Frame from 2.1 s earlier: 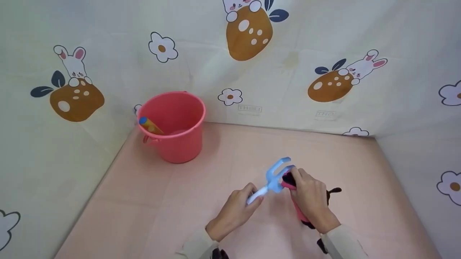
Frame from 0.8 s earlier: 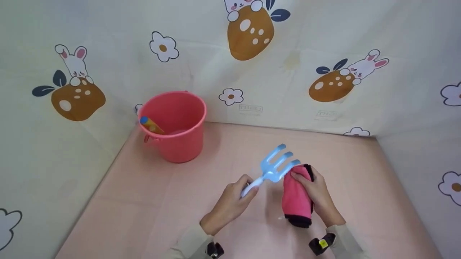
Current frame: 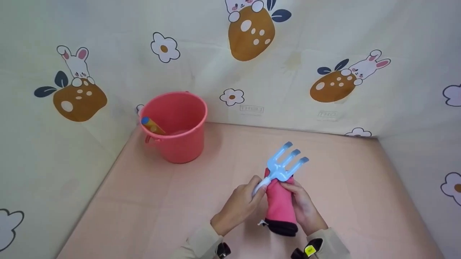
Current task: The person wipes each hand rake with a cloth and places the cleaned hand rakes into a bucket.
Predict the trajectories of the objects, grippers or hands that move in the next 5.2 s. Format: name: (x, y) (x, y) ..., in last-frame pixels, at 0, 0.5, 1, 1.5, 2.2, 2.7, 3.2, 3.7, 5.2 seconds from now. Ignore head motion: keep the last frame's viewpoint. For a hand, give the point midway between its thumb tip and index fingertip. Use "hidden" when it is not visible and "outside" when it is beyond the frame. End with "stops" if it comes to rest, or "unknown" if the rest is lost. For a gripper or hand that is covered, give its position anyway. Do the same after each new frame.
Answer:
light blue hand rake: (272, 176) (269, 175) (268, 178) (267, 180) (258, 175) (266, 170) (272, 172) (275, 177) (270, 185)
pink cloth with black trim: (280, 203) (287, 201) (296, 196) (302, 192) (301, 192) (282, 203) (278, 202) (285, 200) (311, 188)
left hand: (264, 190) (259, 190) (258, 192) (257, 195) (250, 189) (257, 185) (263, 187) (264, 191) (259, 197)
right hand: (275, 178) (283, 178) (295, 174) (302, 171) (299, 171) (279, 179) (273, 176) (284, 175) (308, 167)

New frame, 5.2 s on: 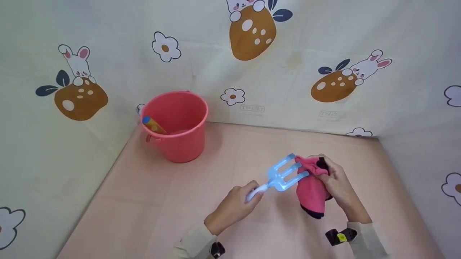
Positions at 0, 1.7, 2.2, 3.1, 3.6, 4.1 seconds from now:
light blue hand rake: (271, 184) (283, 183) (283, 187) (281, 192) (279, 194) (275, 191)
left hand: (260, 196) (272, 195) (272, 199) (267, 205) (264, 205) (263, 202)

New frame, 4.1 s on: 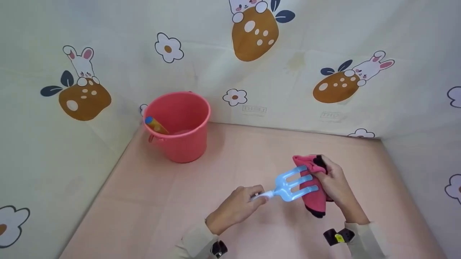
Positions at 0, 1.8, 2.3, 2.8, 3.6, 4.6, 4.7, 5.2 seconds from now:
light blue hand rake: (277, 191) (285, 185) (285, 193) (281, 193) (276, 195) (264, 182) (264, 181) (265, 186)
pink cloth with black trim: (313, 184) hidden hidden (305, 200) (314, 189) (294, 199) (292, 200) (282, 205)
left hand: (265, 203) (272, 197) (273, 204) (268, 205) (263, 205) (255, 194) (256, 194) (260, 196)

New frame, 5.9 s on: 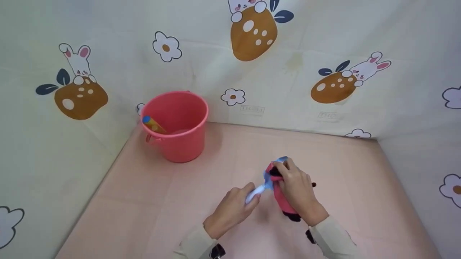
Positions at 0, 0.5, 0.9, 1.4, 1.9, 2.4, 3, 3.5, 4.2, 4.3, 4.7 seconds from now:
light blue hand rake: (266, 186) (268, 189) (260, 189) (253, 181) (242, 169) (222, 153) (188, 122) (174, 117) hidden hidden hidden
pink cloth with black trim: (280, 194) (280, 174) (291, 181) (306, 189) (306, 192) (309, 195) (310, 201) (311, 202) (310, 205) stops
left hand: (257, 198) (259, 201) (251, 201) (244, 193) (233, 183) (213, 167) (178, 137) (166, 126) (174, 133) (174, 134) (172, 130)

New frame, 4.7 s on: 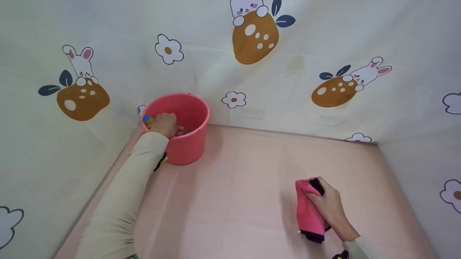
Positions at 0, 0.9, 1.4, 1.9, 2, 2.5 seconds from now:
pink cloth with black trim: (308, 209) (310, 208) (313, 199) (322, 182) (324, 180) hidden
left hand: (173, 132) (183, 120) (204, 138) (227, 159) (229, 161) unknown
right hand: (303, 188) (305, 187) (309, 180) (318, 166) (320, 164) unknown

